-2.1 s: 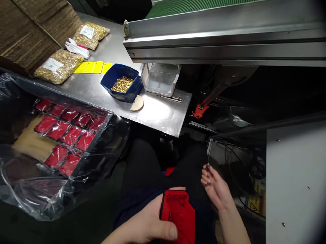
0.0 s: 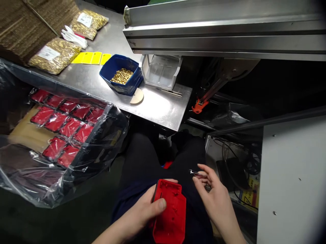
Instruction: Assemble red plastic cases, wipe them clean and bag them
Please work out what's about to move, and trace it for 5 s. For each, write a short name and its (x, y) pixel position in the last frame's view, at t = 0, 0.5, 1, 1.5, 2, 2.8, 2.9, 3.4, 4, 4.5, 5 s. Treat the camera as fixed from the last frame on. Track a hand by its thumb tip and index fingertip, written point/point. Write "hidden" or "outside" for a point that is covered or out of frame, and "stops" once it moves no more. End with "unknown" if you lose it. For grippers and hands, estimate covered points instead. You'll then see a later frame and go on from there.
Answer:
red plastic case with black trim: (170, 211) (172, 215) (173, 217) (171, 214) (165, 211) (159, 180) (160, 182) (155, 183) (152, 188) (160, 181) (169, 173)
small metal clippers: (197, 174) (178, 194) (174, 194) (188, 178) (168, 110) stops
left hand: (165, 202)/(175, 184) (168, 217)/(182, 187) (173, 216)/(186, 190) (168, 212)/(179, 189) (151, 220)/(172, 188) (149, 162)/(159, 162) (151, 163)/(161, 164) (147, 198)/(148, 161) (149, 200)/(151, 168) (151, 180)/(159, 160) (170, 179)/(171, 159)
right hand: (196, 180)/(198, 172) (183, 203)/(177, 194) (181, 201)/(174, 193) (190, 179)/(188, 174) (166, 110)/(168, 109) (168, 200)/(165, 184) (164, 203)/(162, 193) (161, 170)/(167, 189) (162, 180)/(162, 198) (169, 197)/(158, 186) (182, 176)/(174, 164)

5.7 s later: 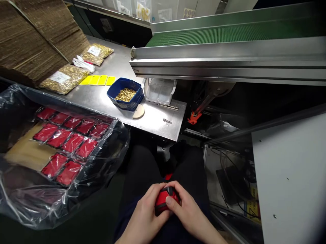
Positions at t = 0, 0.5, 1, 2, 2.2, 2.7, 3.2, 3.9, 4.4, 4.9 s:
red plastic case with black trim: (166, 200) (161, 213) (163, 212) (161, 184) (156, 178) (161, 180) (160, 197) (157, 192) (156, 192) (161, 199)
left hand: (169, 207)/(168, 185) (167, 231)/(164, 191) (171, 229)/(170, 184) (157, 186)/(164, 171) (150, 169)/(161, 170) (152, 173)/(157, 165) (154, 187)/(164, 181) (149, 179)/(165, 183) (150, 179)/(165, 183) (154, 191)/(163, 177)
right hand: (166, 199)/(164, 192) (165, 217)/(163, 204) (165, 226)/(162, 212) (179, 171)/(172, 169) (173, 180)/(172, 169) (170, 192)/(164, 173) (168, 215)/(176, 219) (168, 205)/(170, 219) (172, 196)/(172, 214) (177, 207)/(182, 219)

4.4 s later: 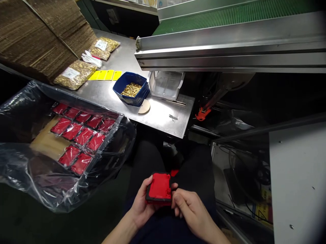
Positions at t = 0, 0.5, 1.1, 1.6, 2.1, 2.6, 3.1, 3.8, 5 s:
red plastic case with black trim: (159, 188) (164, 196) (169, 210) (170, 212) (168, 199) (170, 182) (172, 189) (171, 186) (168, 184)
left hand: (154, 175)/(169, 180) (157, 188)/(167, 174) (167, 194)/(173, 190) (171, 197)/(177, 191) (163, 185)/(175, 183) (174, 191)/(164, 162) (172, 189)/(168, 177) (173, 207)/(166, 170) (174, 202)/(163, 173)
right hand: (175, 195)/(175, 212) (180, 205)/(184, 218) (171, 183)/(166, 184) (177, 188)/(165, 183) (181, 172)/(175, 174) (185, 180)/(176, 177) (181, 178)/(173, 179) (178, 174)/(171, 174) (178, 183)/(174, 167)

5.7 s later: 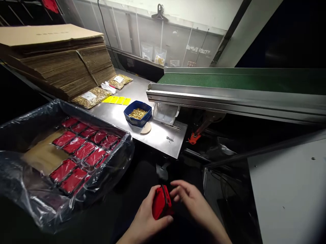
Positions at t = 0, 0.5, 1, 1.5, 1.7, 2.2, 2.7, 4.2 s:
red plastic case with black trim: (162, 203) (142, 191) (141, 188) (147, 195) (147, 194) (148, 194) (134, 202) (161, 199)
beige half-round cleaning pad: (146, 129) (146, 129) (146, 129) (146, 129) (146, 129) (146, 129) (149, 135) (173, 190)
left hand: (171, 219)/(164, 189) (137, 184)/(146, 176) (147, 200)/(142, 175) (135, 185)/(149, 174) (134, 178)/(152, 173) (138, 179)/(153, 176) (124, 188)/(140, 183) (138, 178)/(155, 174)
right hand: (175, 186)/(170, 182) (167, 135)/(167, 136) (168, 146)/(171, 143) (175, 135)/(175, 134) (172, 130)/(172, 129) (154, 132)/(152, 128) (146, 131)/(151, 128) (171, 195)/(163, 189)

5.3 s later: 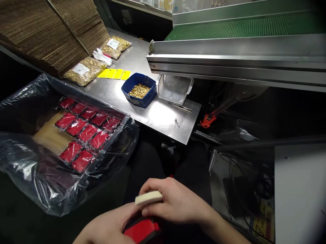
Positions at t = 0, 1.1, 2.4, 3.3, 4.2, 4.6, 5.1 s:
red plastic case with black trim: (142, 230) (153, 214) (150, 211) stops
beige half-round cleaning pad: (149, 199) (162, 218) (160, 201) (160, 201) (161, 200) (162, 211) (159, 198)
left hand: (129, 238)/(152, 191) (147, 188)/(156, 185) (148, 185)/(157, 186) (146, 187)/(155, 189) (147, 186)/(156, 190) (146, 186)/(156, 190) (146, 186)/(156, 197)
right hand: (143, 218)/(140, 203) (169, 221)/(170, 223) (163, 211)/(168, 210) (161, 211)/(166, 211) (162, 211)/(166, 210) (161, 211)/(166, 211) (161, 211)/(164, 208)

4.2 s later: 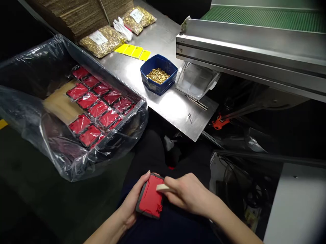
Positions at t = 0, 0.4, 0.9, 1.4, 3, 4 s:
red plastic case with black trim: (152, 195) (151, 196) (151, 196) (152, 196) hidden (167, 155)
beige half-round cleaning pad: (164, 188) (164, 198) (162, 185) (157, 196) (175, 95) (175, 95)
orange air blow gun: (220, 122) (220, 122) (220, 122) (220, 122) (224, 120) (190, 161)
left hand: (152, 172)/(160, 177) (151, 171)/(160, 177) (151, 172)/(159, 184) (152, 173)/(160, 180) unknown
right hand: (165, 199)/(169, 198) (164, 198)/(169, 199) (164, 198)/(167, 196) (164, 202)/(167, 200) (231, 123)/(226, 117) (198, 165)/(198, 164)

